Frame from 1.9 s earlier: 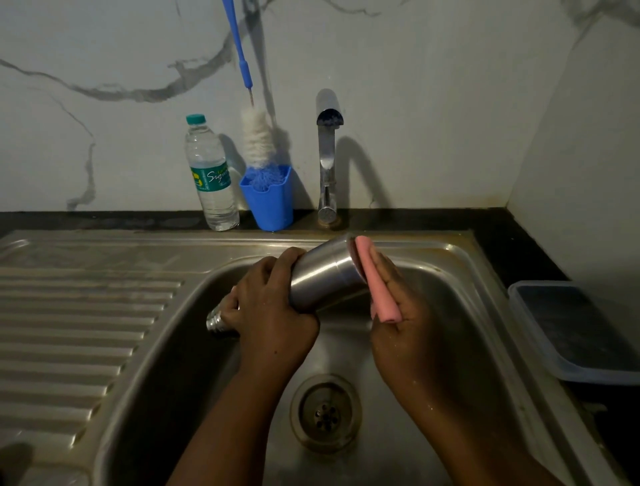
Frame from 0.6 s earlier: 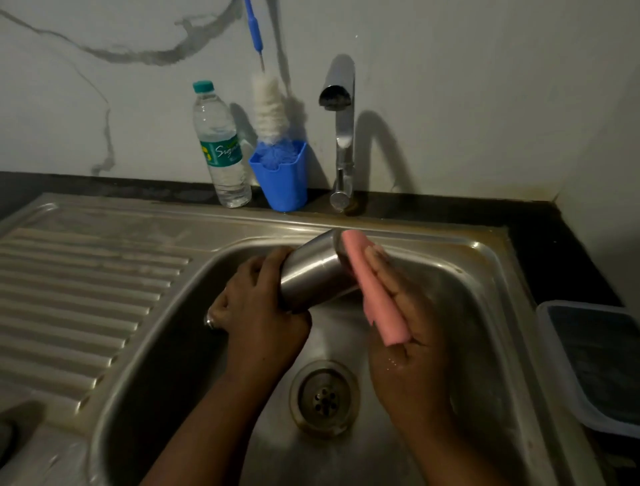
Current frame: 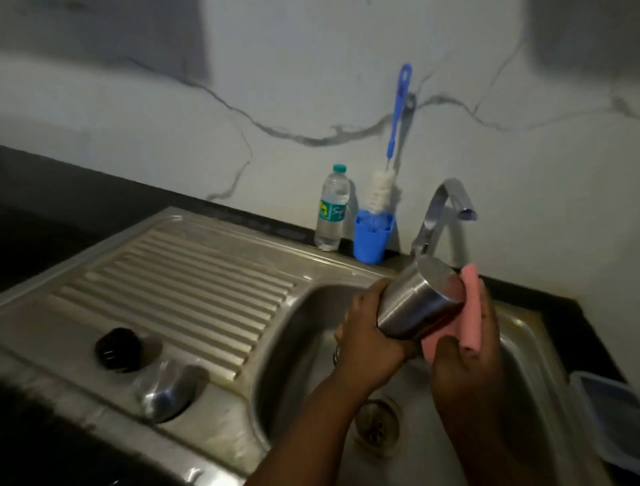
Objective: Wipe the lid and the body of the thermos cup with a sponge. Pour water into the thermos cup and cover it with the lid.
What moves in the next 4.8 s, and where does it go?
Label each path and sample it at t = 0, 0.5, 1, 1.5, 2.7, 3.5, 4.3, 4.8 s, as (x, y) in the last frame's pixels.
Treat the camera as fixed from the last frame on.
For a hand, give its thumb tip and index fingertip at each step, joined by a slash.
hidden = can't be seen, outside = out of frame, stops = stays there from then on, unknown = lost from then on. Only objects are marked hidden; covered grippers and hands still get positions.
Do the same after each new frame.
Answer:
stainless steel thermos body: (398, 313) outside outside (2, 276) hidden hidden outside outside
pink sponge cloth: (463, 316) outside outside outside (622, 364) outside outside hidden
left hand: (431, 354)/(400, 276) (9, 247)/outside outside (9, 287)/outside (635, 433)/(575, 301) (554, 460)/(527, 366) (471, 383)/(417, 292) (334, 248)/(306, 189)
right hand: (445, 318)/(470, 270) (71, 266)/(54, 227) (29, 306)/outside (68, 307)/(52, 255) (584, 387)/(597, 317) (604, 432)/(613, 399) (556, 391)/(568, 335) (338, 233)/(358, 189)

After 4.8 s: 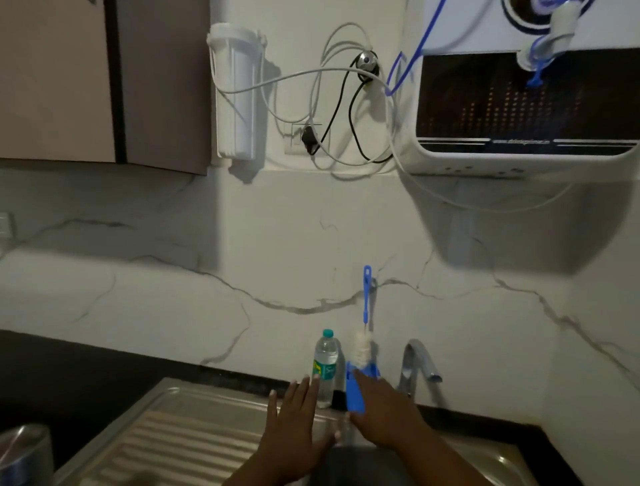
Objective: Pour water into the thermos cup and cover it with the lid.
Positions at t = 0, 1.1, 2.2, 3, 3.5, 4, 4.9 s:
stainless steel thermos body: (22, 461) (22, 461) (22, 461) (22, 461) (22, 461) (26, 478) (121, 412)
clear plastic water bottle with teal label: (324, 370) (323, 365) (223, 416) (200, 436) (199, 436) (202, 437) (243, 389)
teal bottle cap: (328, 333) (325, 334) (247, 342) outside outside stops
left hand: (347, 429)/(313, 370) (339, 358)/(329, 345) (245, 403)/(232, 376) (220, 426)/(204, 396) (217, 423)/(204, 397) outside/(109, 472) (140, 425)/(133, 384)
right hand: (345, 410)/(352, 366) (324, 334)/(326, 334) (241, 349)/(241, 342) outside (183, 449)/(213, 407) (183, 443)/(207, 412) (226, 387)/(247, 360)

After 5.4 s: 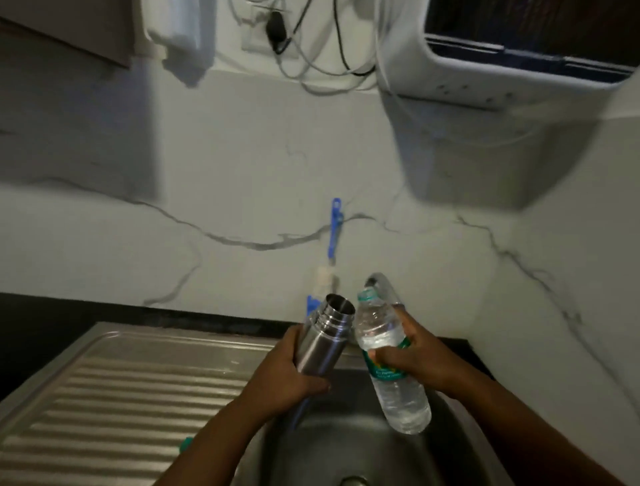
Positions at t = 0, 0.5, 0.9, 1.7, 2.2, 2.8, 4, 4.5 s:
stainless steel thermos body: (313, 359) (425, 409) (389, 409) (349, 408) (353, 417) (358, 424) (367, 421) (363, 424)
clear plastic water bottle with teal label: (390, 361) (534, 411) (501, 414) (472, 431) (484, 438) (496, 439) (508, 436) (507, 438)
left hand: (329, 389)/(315, 338) (432, 437)/(414, 374) (393, 450)/(383, 384) (356, 444)/(353, 379) (358, 452)/(350, 386) (366, 461)/(359, 393) (372, 452)/(365, 390) (369, 454)/(363, 394)
right hand: (369, 355)/(370, 309) (511, 422)/(485, 368) (486, 432)/(448, 374) (446, 443)/(424, 383) (455, 450)/(432, 393) (479, 460)/(440, 395) (497, 459)/(451, 398) (496, 463)/(450, 404)

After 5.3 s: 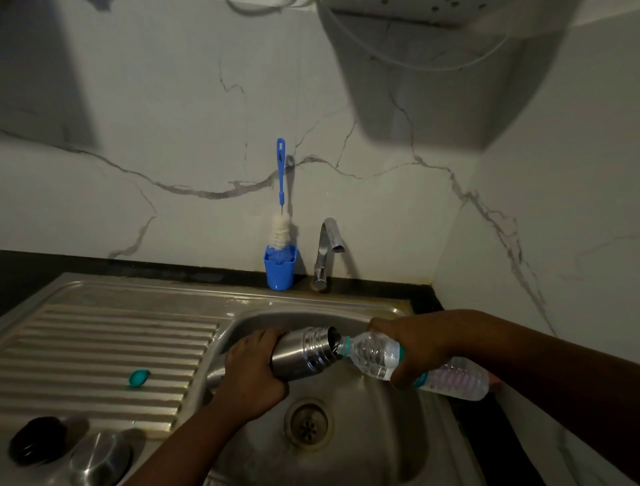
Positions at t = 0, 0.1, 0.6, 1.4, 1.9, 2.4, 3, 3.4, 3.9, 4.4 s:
stainless steel thermos body: (280, 357) (280, 356) (279, 360) (276, 359) (271, 360) stops
clear plastic water bottle with teal label: (412, 365) (412, 365) (409, 365) (405, 363) stops
left hand: (286, 385)/(287, 333) (285, 387)/(287, 333) (284, 390)/(286, 335) (282, 389)/(284, 331) (277, 390)/(280, 333) (273, 396)/(274, 334) stops
right hand: (392, 381)/(366, 332) (392, 381)/(366, 332) (389, 383)/(363, 334) (386, 381)/(361, 333) (381, 382)/(357, 333) stops

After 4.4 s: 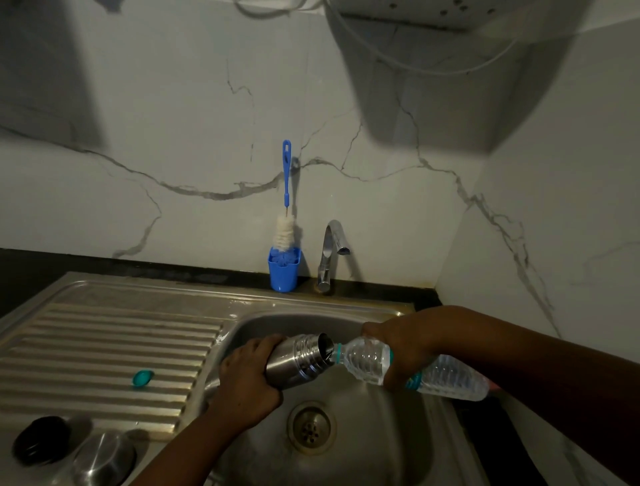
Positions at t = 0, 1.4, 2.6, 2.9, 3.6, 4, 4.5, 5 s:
stainless steel thermos body: (275, 366) (276, 368) (278, 371) (277, 373) (278, 374) (278, 375) (292, 371) (271, 353)
clear plastic water bottle with teal label: (408, 368) (411, 368) (406, 364) (406, 362) (389, 353) (367, 347) (369, 320) (348, 304)
left hand: (280, 399)/(282, 337) (281, 404)/(283, 340) (284, 404)/(286, 341) (282, 406)/(288, 344) (285, 396)/(291, 340) (292, 390)/(295, 339) (299, 412)/(301, 343) (290, 393)/(274, 329)
right hand: (386, 387)/(361, 339) (388, 389)/(364, 342) (384, 384)/(364, 345) (382, 384)/(361, 343) (371, 376)/(361, 339) (358, 367)/(354, 324) (354, 350)/(351, 299) (328, 335)/(319, 285)

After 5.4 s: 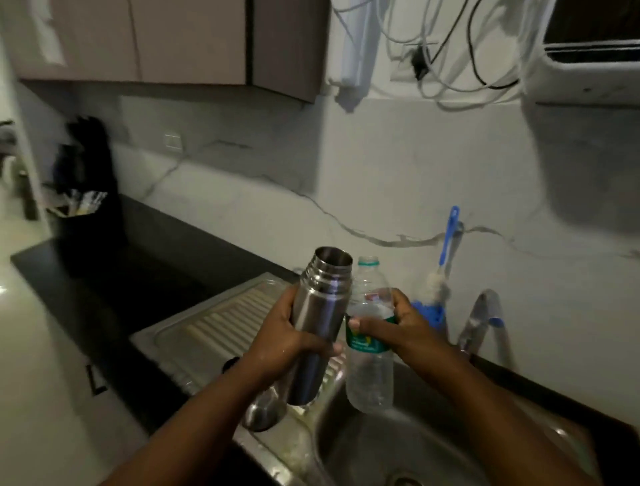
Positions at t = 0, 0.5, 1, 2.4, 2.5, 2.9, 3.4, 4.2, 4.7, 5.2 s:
stainless steel thermos body: (316, 329) (186, 297) (179, 306) (185, 309) stops
clear plastic water bottle with teal label: (369, 335) (247, 293) (234, 303) (239, 314) (239, 316) (243, 318) (240, 310) (271, 308) (290, 307) (345, 281)
teal bottle cap: (291, 364) (291, 364) (291, 364) (292, 362) (290, 365) (286, 270) (272, 266) (299, 266) (316, 265) (366, 252)
left hand: (338, 352)/(319, 292) (207, 305)/(190, 265) (192, 317)/(188, 284) (251, 327)/(245, 304) (249, 329)/(244, 307) (249, 337)/(249, 311) (242, 329)/(250, 296) unknown
right hand: (353, 326)/(363, 299) (232, 286)/(253, 266) (221, 296)/(244, 285) (282, 362)/(285, 352) (279, 363)/(282, 355) (283, 265)/(288, 270) (268, 264)/(263, 263) (283, 244)/(269, 239) (305, 252)/(300, 263) (352, 252)/(361, 259)

